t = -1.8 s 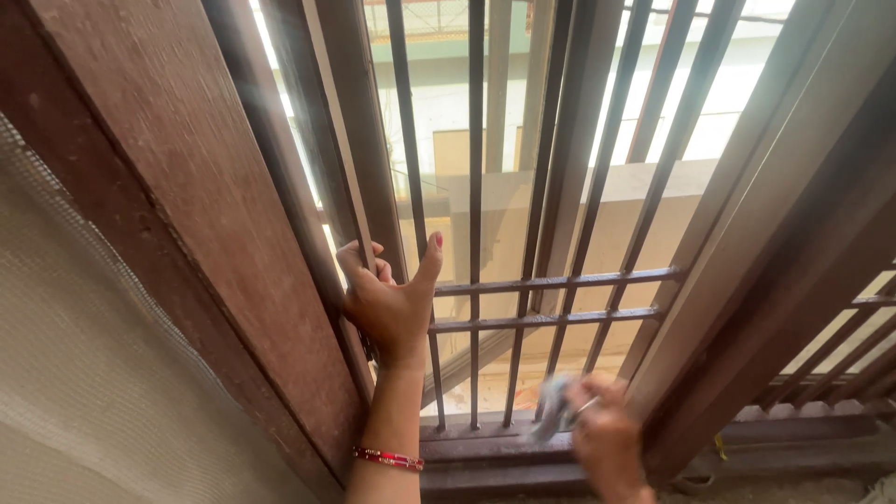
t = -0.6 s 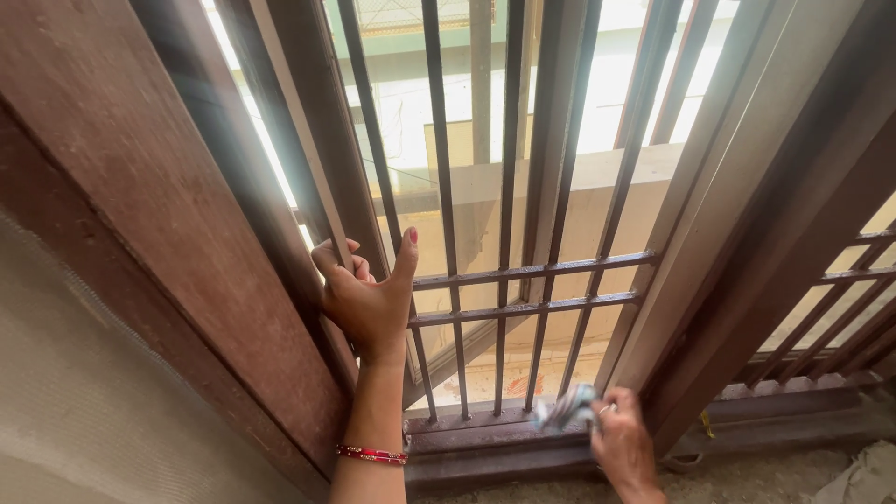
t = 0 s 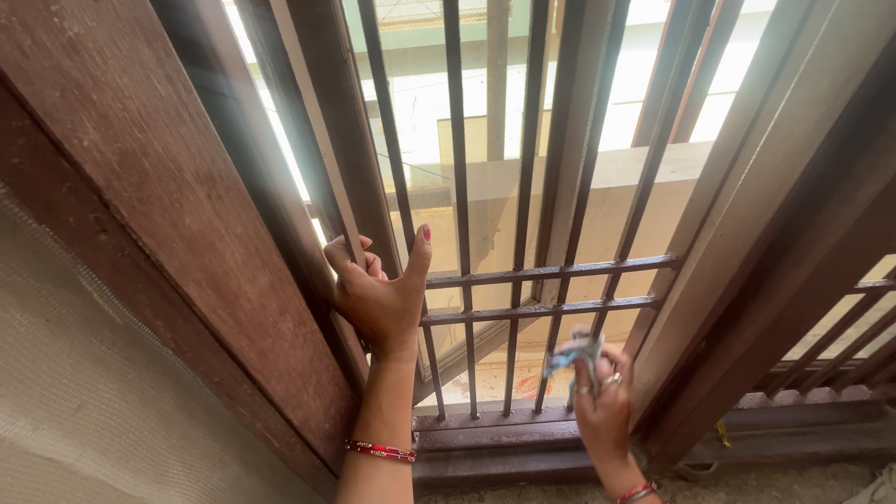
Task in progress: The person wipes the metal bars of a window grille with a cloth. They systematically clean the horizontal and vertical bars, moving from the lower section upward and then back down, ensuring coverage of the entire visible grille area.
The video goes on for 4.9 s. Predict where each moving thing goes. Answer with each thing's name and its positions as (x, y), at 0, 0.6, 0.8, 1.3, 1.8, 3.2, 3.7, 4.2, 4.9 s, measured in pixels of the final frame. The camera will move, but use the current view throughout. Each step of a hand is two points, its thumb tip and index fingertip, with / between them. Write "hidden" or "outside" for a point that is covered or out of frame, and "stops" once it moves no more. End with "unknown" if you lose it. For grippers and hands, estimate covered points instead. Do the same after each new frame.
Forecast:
light blue-grey cleaning cloth: (578, 357) (559, 341) (544, 390) (525, 337) (496, 398) (440, 409) (440, 379) (440, 341) (463, 340)
right hand: (575, 364)/(576, 358) (553, 342)/(567, 339) (538, 393)/(545, 389) (511, 355)/(512, 332) (495, 417)/(485, 391) (446, 425)/(427, 410) (405, 418)/(392, 396) (448, 377)/(428, 349) (487, 380)/(469, 353)

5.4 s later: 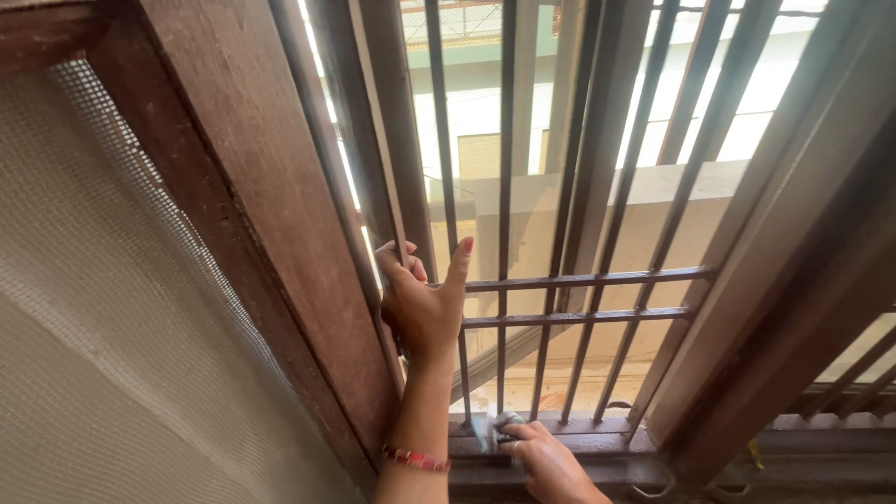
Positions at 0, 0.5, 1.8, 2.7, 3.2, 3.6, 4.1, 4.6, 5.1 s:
light blue-grey cleaning cloth: (496, 430) (561, 422) (459, 401) (501, 365) (504, 421) (561, 334) (540, 428) (605, 353) (605, 426)
left hand: (471, 247)/(415, 255) (582, 450)/(544, 395) (475, 413)/(448, 394) (514, 366)/(488, 341) (505, 436)/(487, 412) (556, 340)/(544, 325) (543, 432)/(522, 412) (606, 347)/(588, 345) (593, 396)/(586, 378)
right hand: (529, 464)/(498, 441) (587, 417)/(563, 409) (708, 281)/(680, 295) (711, 276)/(683, 299) stops

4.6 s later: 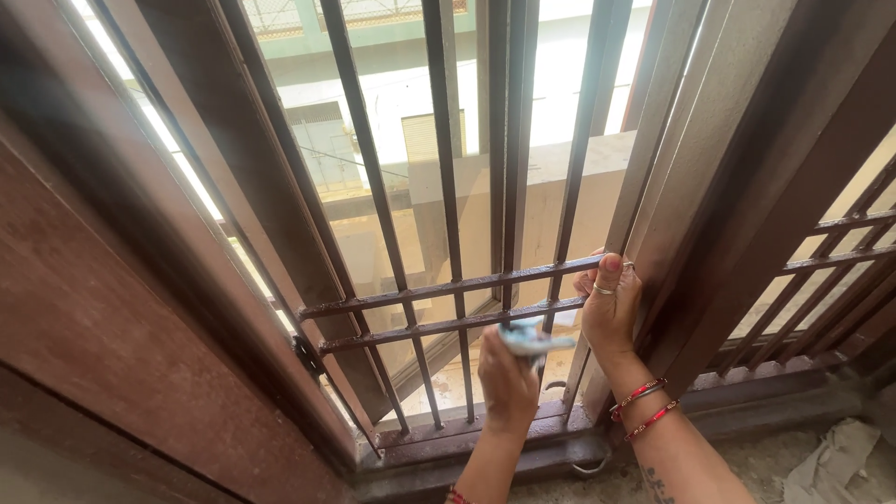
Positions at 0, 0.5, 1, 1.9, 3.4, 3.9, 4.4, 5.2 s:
light blue-grey cleaning cloth: (529, 342) (536, 416) (563, 378) (517, 329) (336, 275) (383, 275) (358, 288) (383, 280)
left hand: (529, 336)/(512, 335) (522, 387)/(515, 368) (565, 378)/(545, 364) (532, 347)/(520, 321) (351, 254)/(283, 216) (403, 255)/(332, 232) (336, 259)/(304, 232) (386, 260)/(333, 249)
right hand: (618, 260)/(599, 283) (615, 262)/(598, 286) (621, 260)/(601, 282) (622, 262)/(601, 283) (626, 265)/(604, 285) (619, 265)/(613, 254) (662, 29)/(661, 71) (664, 38)/(663, 103)

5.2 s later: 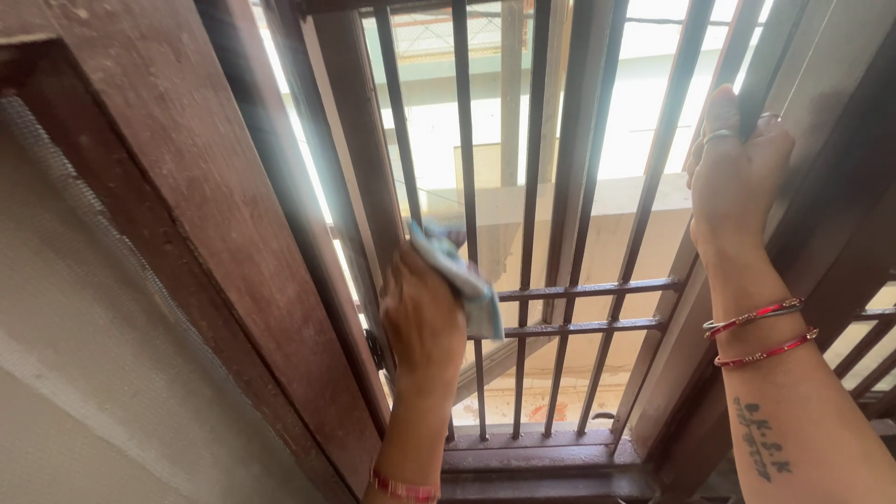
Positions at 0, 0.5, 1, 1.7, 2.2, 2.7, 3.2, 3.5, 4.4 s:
light blue-grey cleaning cloth: (459, 277) (523, 137) (494, 290) (568, 270) (633, 197) (618, 241) (591, 282) (575, 286) (646, 217)
left hand: (463, 260)/(420, 246) (516, 84)/(459, 57) (510, 279)/(470, 268) (560, 229)/(536, 227) (631, 171)/(575, 126) (613, 225)/(597, 204) (597, 280)/(586, 259) (583, 306)/(584, 266) (305, 98)/(354, 166)
right hand: (725, 86)/(722, 140) (728, 86)/(718, 143) (722, 90)/(711, 141) (719, 93)/(713, 152) (720, 96)/(710, 153) (723, 99)/(707, 158) (613, 282)/(662, 226) (581, 305)/(578, 248) (621, 254)/(615, 220)

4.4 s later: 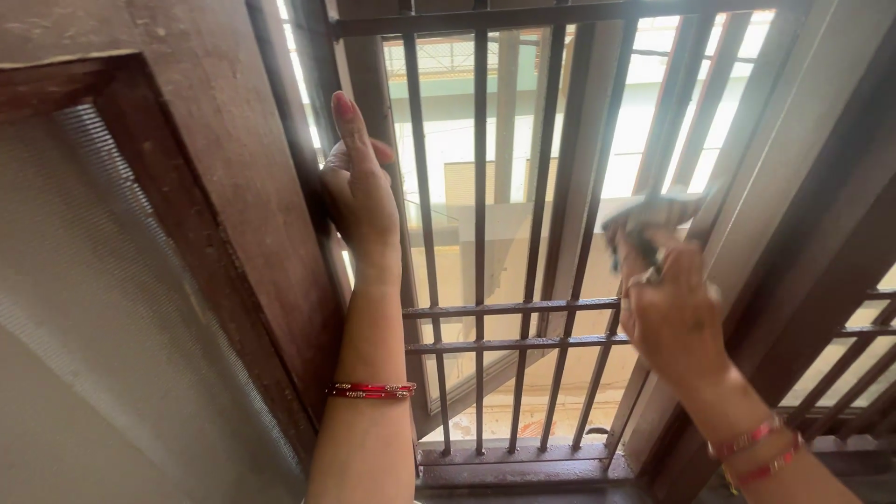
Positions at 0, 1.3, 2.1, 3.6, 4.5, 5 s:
light blue-grey cleaning cloth: (648, 231) (546, 127) (471, 146) (541, 303) (531, 288) (479, 219)
left hand: (341, 111)/(378, 175) (340, 119)/(362, 190) (337, 120)/(366, 192) (378, 115)/(382, 187) (434, 123)/(381, 187) (433, 119)/(378, 183)
right hand: (624, 265)/(619, 233) (551, 148)/(532, 100) (480, 189)/(463, 147) (540, 342)/(529, 302) (519, 304)/(519, 279) (489, 224)/(458, 200)

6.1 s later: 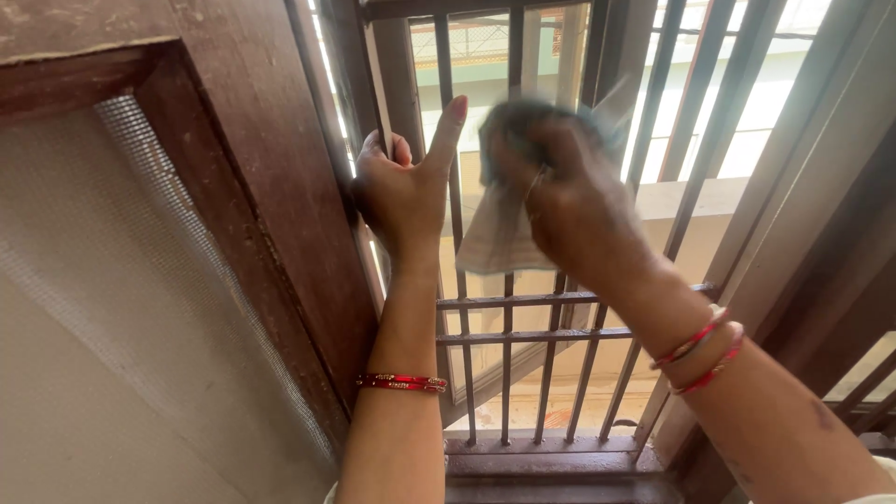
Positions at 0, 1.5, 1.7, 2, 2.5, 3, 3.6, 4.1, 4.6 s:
light blue-grey cleaning cloth: (525, 175) (622, 188) (604, 267) (740, 111) (667, 272) (736, 243) (646, 430) (628, 363) (619, 399)
left hand: (460, 105)/(407, 173) (460, 105)/(405, 165) (459, 106)/(407, 165) (459, 106)/(407, 166) (459, 105)/(413, 155) (463, 111)/(398, 136) (483, 218)/(365, 203) (459, 331)/(435, 320) (455, 320)/(455, 324)
right hand: (525, 188)/(505, 167) (615, 193)/(608, 157) (604, 287)/(602, 269) (746, 151)/(770, 197) (654, 298)/(649, 271) (690, 248)/(754, 216) (642, 433)/(655, 416) (625, 366)/(639, 342) (625, 413)/(638, 388)

